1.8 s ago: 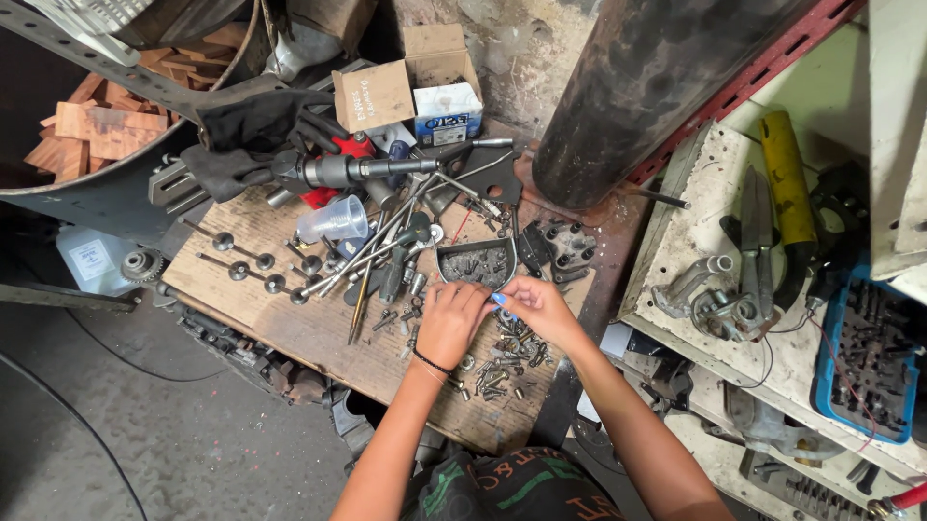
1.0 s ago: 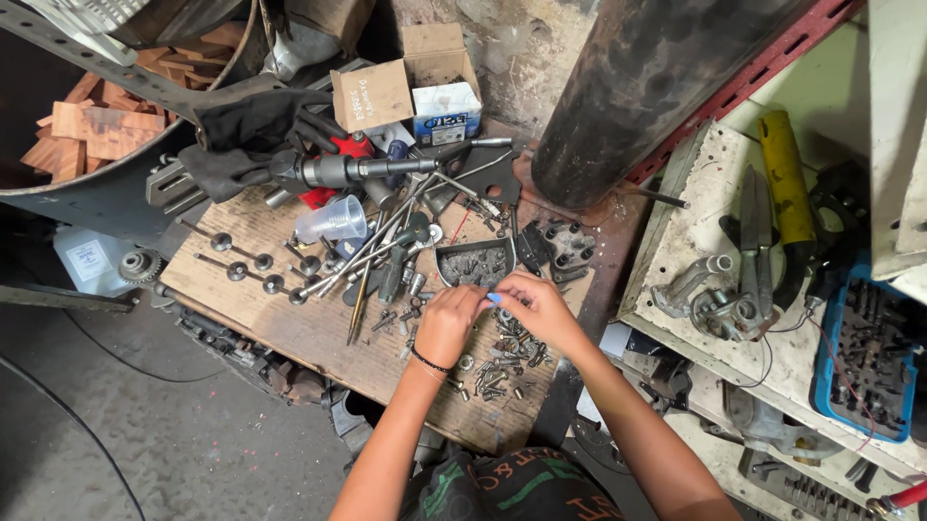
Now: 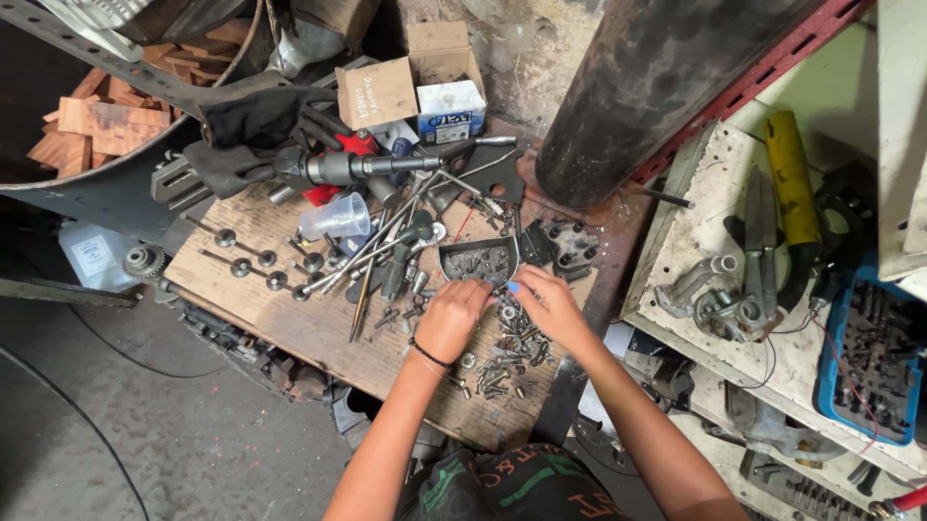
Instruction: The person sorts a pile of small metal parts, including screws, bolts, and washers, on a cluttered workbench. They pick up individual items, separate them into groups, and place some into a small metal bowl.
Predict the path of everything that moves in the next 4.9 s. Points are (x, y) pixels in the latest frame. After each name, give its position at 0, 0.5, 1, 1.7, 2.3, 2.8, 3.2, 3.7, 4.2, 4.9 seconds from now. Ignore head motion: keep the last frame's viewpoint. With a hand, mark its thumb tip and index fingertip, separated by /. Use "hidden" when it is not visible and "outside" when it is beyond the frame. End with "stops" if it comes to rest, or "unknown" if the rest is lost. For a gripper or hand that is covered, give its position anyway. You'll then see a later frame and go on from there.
small metal bolt: (498, 291) (497, 295) (500, 295) (496, 328) hidden hidden hidden hidden hidden hidden
left hand: (495, 297)/(491, 292) (500, 300)/(491, 297) (502, 303)/(495, 293) (495, 339)/(490, 335) (411, 336)/(410, 314) (446, 327)/(444, 311) (477, 334)/(478, 322) (511, 374)/(512, 352) (460, 344)/(461, 320) (467, 377)/(469, 358)
right hand: (512, 285)/(506, 290) (505, 290)/(501, 294) (510, 293)/(502, 287) (508, 329)/(500, 323) (543, 315)/(550, 295) (503, 368)/(497, 346) (484, 339)/(476, 331) (516, 375)/(509, 355) (545, 352)/(538, 340) (523, 377)/(528, 344)

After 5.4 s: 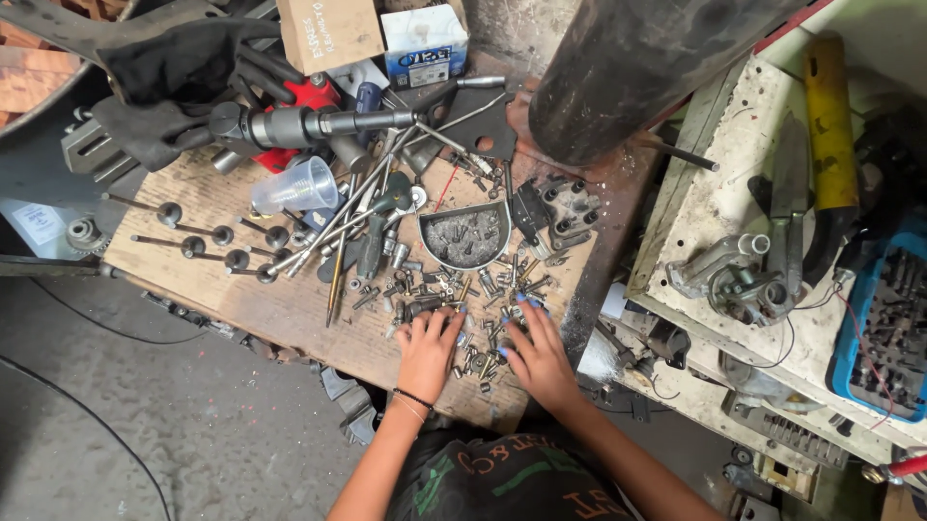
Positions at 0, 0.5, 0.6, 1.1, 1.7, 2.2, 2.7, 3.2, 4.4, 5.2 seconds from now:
left hand: (454, 338)/(462, 321) (465, 357)/(473, 347) (466, 356)/(469, 352) (469, 297)/(467, 291) (506, 324)/(515, 299) (495, 297)/(501, 258) (475, 271)/(484, 248) (515, 303)/(522, 293) (517, 326)/(519, 320) (492, 311)/(492, 306)
right hand: (507, 349)/(503, 326) (508, 352)/(504, 344) (507, 349)/(501, 341) (526, 341)/(520, 333) (524, 294)/(493, 298) (512, 310)/(496, 304) (533, 321)/(531, 311) (536, 306)/(532, 296) (528, 285)/(521, 277) (527, 327)/(522, 317)

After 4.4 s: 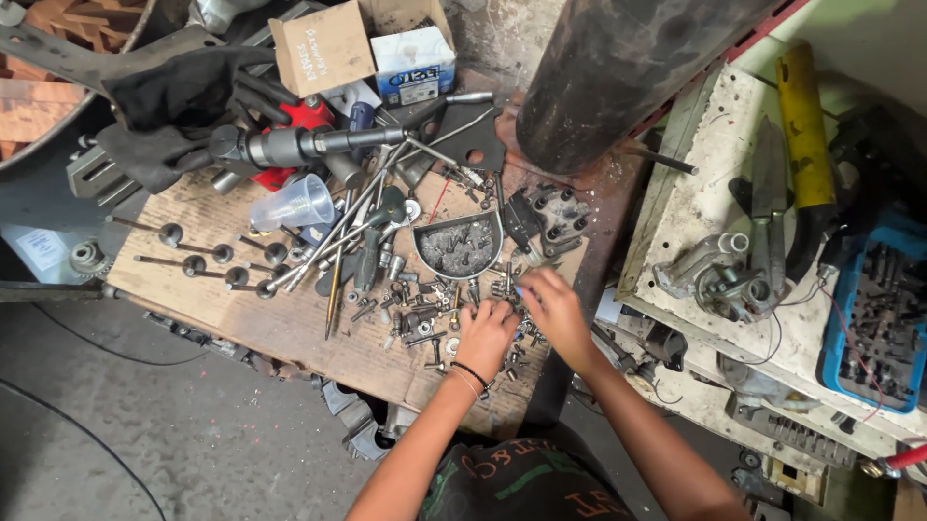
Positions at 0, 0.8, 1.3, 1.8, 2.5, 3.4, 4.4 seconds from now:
left hand: (514, 330)/(515, 324) (488, 316)/(488, 311) (458, 303)/(482, 310) (459, 316)/(476, 315) (462, 316)/(478, 320) (473, 321)/(489, 324) (456, 320)/(462, 338)
right hand: (522, 289)/(515, 281) (524, 331)/(518, 321) (511, 333)/(502, 325) (505, 346)/(499, 334) (496, 317)/(486, 304) (527, 285)/(523, 276) (531, 349)/(527, 337)

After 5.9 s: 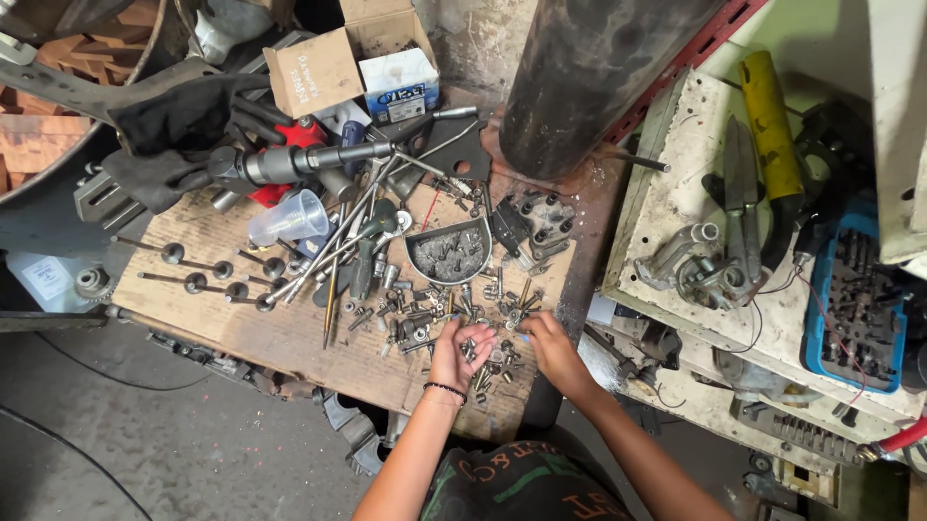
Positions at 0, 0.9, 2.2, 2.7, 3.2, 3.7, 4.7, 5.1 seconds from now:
handful of small metal nuts and washers: (468, 349) (467, 355) (462, 353) (458, 354) (445, 347) (419, 361) (393, 376) (393, 376)
left hand: (456, 316)/(485, 326) (452, 330)/(481, 326) (449, 332)/(472, 325) (447, 334)/(467, 328) (432, 327)/(454, 319) (406, 339)/(423, 337) (379, 357)/(395, 349) (380, 356)/(396, 348)
right hand: (527, 337)/(519, 328) (512, 370)/(512, 358) (517, 339)/(514, 335) (476, 366)/(467, 358) (513, 330)/(508, 322) (476, 347)/(467, 337) (456, 352)/(450, 322) (443, 378)/(433, 354)

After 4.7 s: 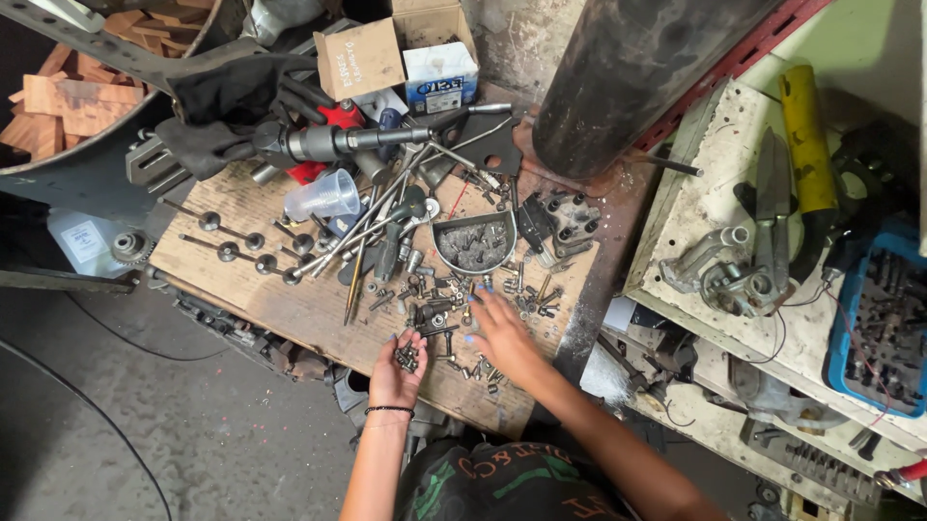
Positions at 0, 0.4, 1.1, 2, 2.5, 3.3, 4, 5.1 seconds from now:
left hand: (395, 338)/(411, 332) (396, 337)/(411, 331) (402, 330)/(421, 322) (482, 247)/(479, 239) (387, 340)/(386, 332) (404, 342)/(399, 332) (406, 346)/(396, 337) (459, 380)/(438, 375)
right hand: (472, 336)/(469, 307) (457, 361)/(449, 336) (515, 318)/(513, 298) (538, 316)/(540, 307) (519, 282)/(513, 265) (440, 304)/(430, 301) (429, 307)/(423, 299) (463, 251)/(458, 240)

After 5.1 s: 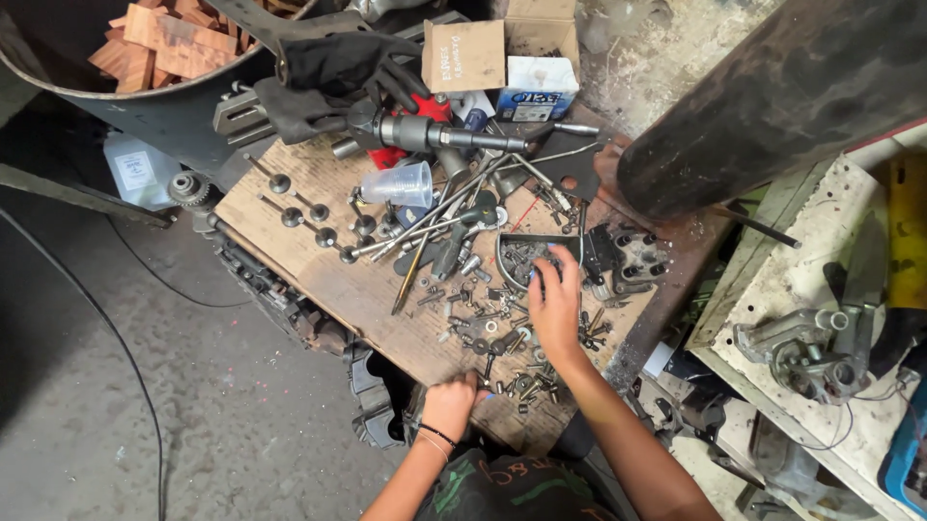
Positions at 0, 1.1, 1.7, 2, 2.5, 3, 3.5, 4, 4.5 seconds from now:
left hand: (489, 395)/(469, 385) (446, 341)/(440, 330) (439, 321)/(432, 313) (425, 304)/(430, 292) (429, 299)/(424, 291) (472, 294)/(464, 285) (475, 276)/(467, 270) (469, 287)/(467, 285) (502, 283)/(497, 266)
right hand: (536, 274)/(534, 261) (478, 308)/(470, 291) (466, 331)/(460, 331) (478, 342)/(469, 340) (534, 277)/(534, 270) (465, 350)/(467, 343) (504, 340)/(499, 330) (496, 348)/(491, 340) (467, 348)/(469, 337)

